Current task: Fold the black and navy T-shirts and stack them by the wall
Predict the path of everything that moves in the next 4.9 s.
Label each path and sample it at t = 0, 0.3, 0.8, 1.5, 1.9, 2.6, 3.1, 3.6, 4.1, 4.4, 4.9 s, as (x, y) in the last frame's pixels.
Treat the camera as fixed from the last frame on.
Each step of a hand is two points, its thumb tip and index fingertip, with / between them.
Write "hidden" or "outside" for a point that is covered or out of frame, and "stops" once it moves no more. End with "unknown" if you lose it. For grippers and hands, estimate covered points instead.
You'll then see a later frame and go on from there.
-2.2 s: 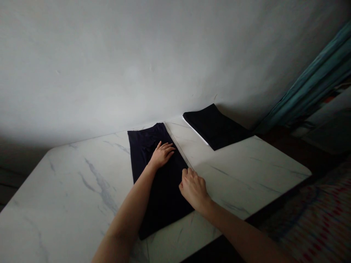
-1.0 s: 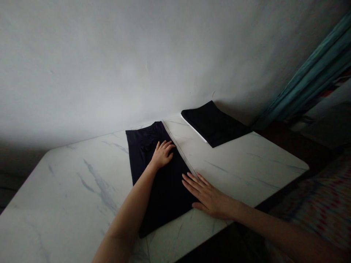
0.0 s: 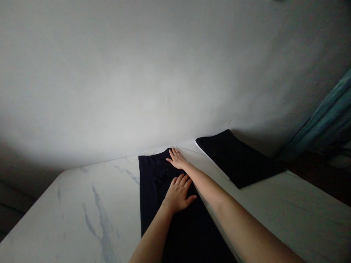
navy T-shirt: (175, 216) (175, 216) (175, 216) (175, 216) (175, 216) (180, 225) (185, 238) (186, 241) (185, 244) (183, 239) (170, 189)
left hand: (197, 197)/(193, 180) (197, 198)/(193, 180) (191, 192)/(192, 180) (180, 259)/(180, 253) outside outside outside outside outside outside (141, 170)/(147, 174)
right hand: (166, 158)/(170, 150) (166, 159)/(170, 150) (187, 184)/(184, 171) outside outside outside outside outside outside outside (181, 157)/(179, 160)

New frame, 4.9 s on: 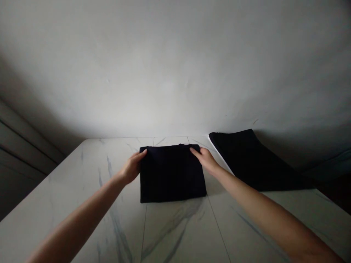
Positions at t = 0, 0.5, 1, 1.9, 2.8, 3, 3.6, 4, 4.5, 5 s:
navy T-shirt: (172, 174) (170, 168) (170, 167) (170, 167) (170, 167) (170, 167) (172, 179) (179, 208) (182, 189) (270, 177)
left hand: (148, 150)/(153, 155) (151, 144)/(151, 146) (149, 147)/(146, 147) (166, 155)/(157, 146) (165, 173)/(159, 161) (159, 176)/(153, 165) (148, 201)/(145, 191) (149, 199)/(142, 190) unknown
right hand: (189, 147)/(186, 149) (184, 144)/(185, 146) (186, 144)/(188, 144) (172, 151)/(176, 144) (175, 172)/(180, 160) (182, 173)/(185, 163) (201, 190)/(202, 184) (210, 198)/(212, 193) (194, 171)/(197, 165) (319, 154)/(308, 147)

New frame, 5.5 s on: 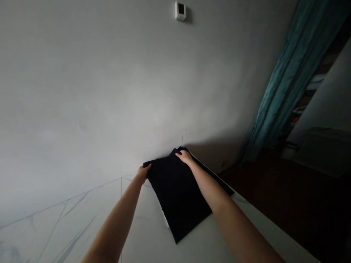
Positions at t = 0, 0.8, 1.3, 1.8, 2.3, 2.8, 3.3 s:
left hand: (154, 162)/(153, 163) (156, 181)/(150, 181) (164, 191)/(156, 187) (175, 172)/(165, 164) (172, 173)/(165, 166) (179, 179)/(173, 171) (166, 168)/(156, 161)
right hand: (176, 153)/(177, 154) (187, 164)/(191, 168) (195, 165)/(197, 166) (171, 162)/(173, 155) (172, 162)/(175, 156) (178, 178)/(177, 169) (173, 160)/(175, 152)

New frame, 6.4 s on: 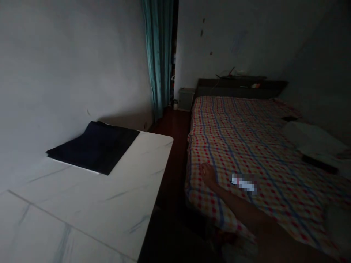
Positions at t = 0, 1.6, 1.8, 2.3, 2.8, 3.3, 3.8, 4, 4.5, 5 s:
smartphone: (243, 183) (182, 180) outside hidden outside outside outside stops
right hand: (201, 168)/(197, 169) (182, 189)/(170, 181) outside outside outside outside outside outside outside outside

